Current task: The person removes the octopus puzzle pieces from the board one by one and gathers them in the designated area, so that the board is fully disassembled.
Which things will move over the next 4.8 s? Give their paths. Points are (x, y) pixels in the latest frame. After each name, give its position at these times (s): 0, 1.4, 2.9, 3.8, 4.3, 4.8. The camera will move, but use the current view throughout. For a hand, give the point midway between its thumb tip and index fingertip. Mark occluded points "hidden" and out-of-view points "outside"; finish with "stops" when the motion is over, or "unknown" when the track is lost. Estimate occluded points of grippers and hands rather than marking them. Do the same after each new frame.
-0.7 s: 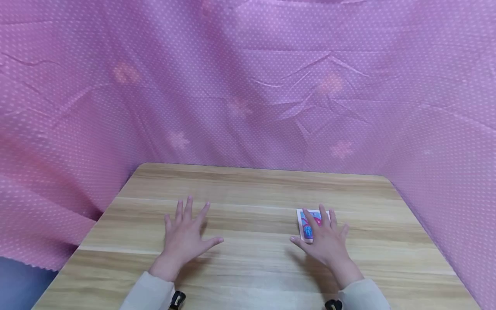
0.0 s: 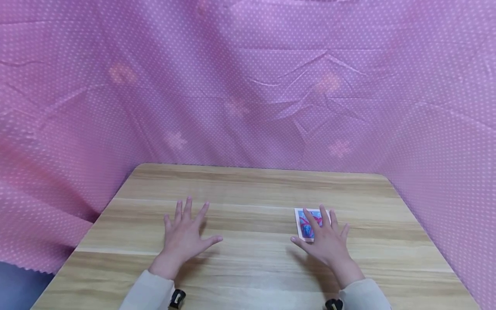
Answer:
white octopus puzzle board: (312, 224) (312, 224) (314, 226) (303, 228) (288, 228) (273, 230)
right hand: (295, 222) (314, 222) (322, 229) (311, 233) (295, 234) (281, 236)

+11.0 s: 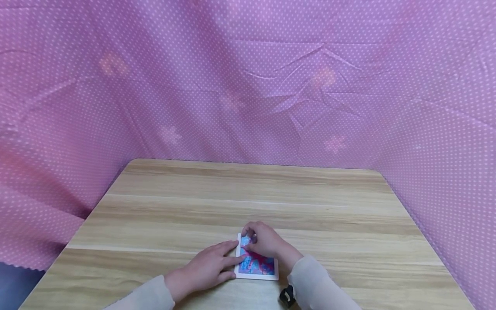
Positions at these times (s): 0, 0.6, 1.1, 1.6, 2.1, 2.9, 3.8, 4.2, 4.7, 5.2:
blue corner puzzle piece with pink tentacle: (246, 241) (247, 240) (261, 236) (282, 237) (289, 239) hidden hidden (291, 238) stops
right hand: (239, 240) (242, 237) (259, 231) (279, 232) (286, 233) (273, 231) (251, 241) (249, 245) (249, 244) (252, 241)

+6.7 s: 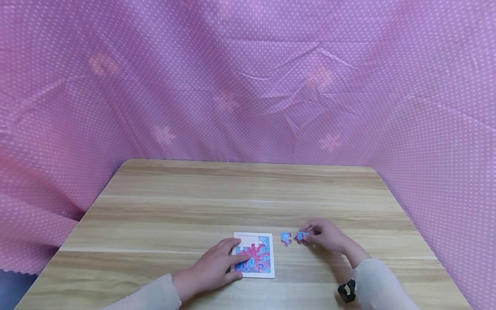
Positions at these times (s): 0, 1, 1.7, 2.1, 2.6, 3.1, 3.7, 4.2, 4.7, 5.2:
blue edge puzzle piece with octopus head top: (302, 237) (311, 250) stops
light blue corner puzzle piece: (264, 242) (264, 242) (264, 242) (264, 242) (271, 249) (270, 248) (274, 247) (304, 240) (320, 244) (330, 249)
right hand: (298, 236) (303, 246) (269, 252) (265, 254) (265, 255) (266, 247) (272, 242) (301, 235) (317, 238) (326, 243)

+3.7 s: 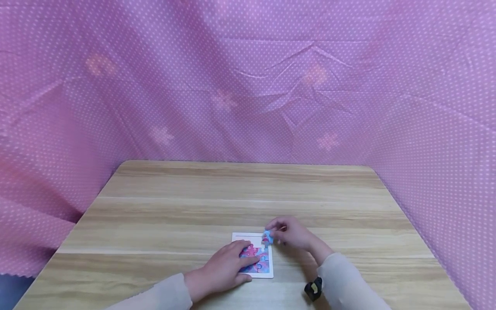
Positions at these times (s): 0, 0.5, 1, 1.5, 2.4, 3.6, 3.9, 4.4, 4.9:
light blue corner puzzle piece: (267, 238) (297, 232) (312, 236) (321, 240) stops
left hand: (254, 267) (254, 267) (253, 266) (253, 268) (253, 266) (231, 267) stops
right hand: (265, 232) (293, 226) (308, 230) (317, 235) (306, 229) (242, 244) (239, 246) (239, 247) (242, 249)

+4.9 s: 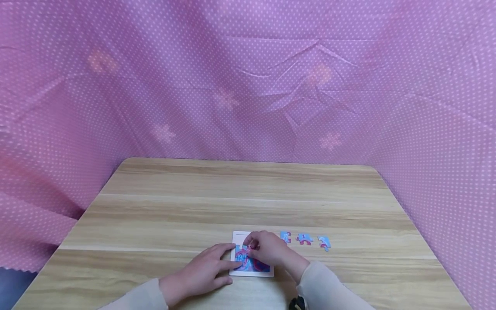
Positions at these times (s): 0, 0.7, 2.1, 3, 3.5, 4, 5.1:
blue and pink edge puzzle piece: (241, 251) (241, 253) (281, 254) (285, 251) hidden hidden hidden
pink octopus body puzzle piece: (251, 252) (251, 252) (251, 252) (251, 252) (251, 252) (251, 252) (262, 252)
right hand: (242, 249) (241, 247) (280, 250) (281, 244) (256, 245) (256, 253) (262, 246)

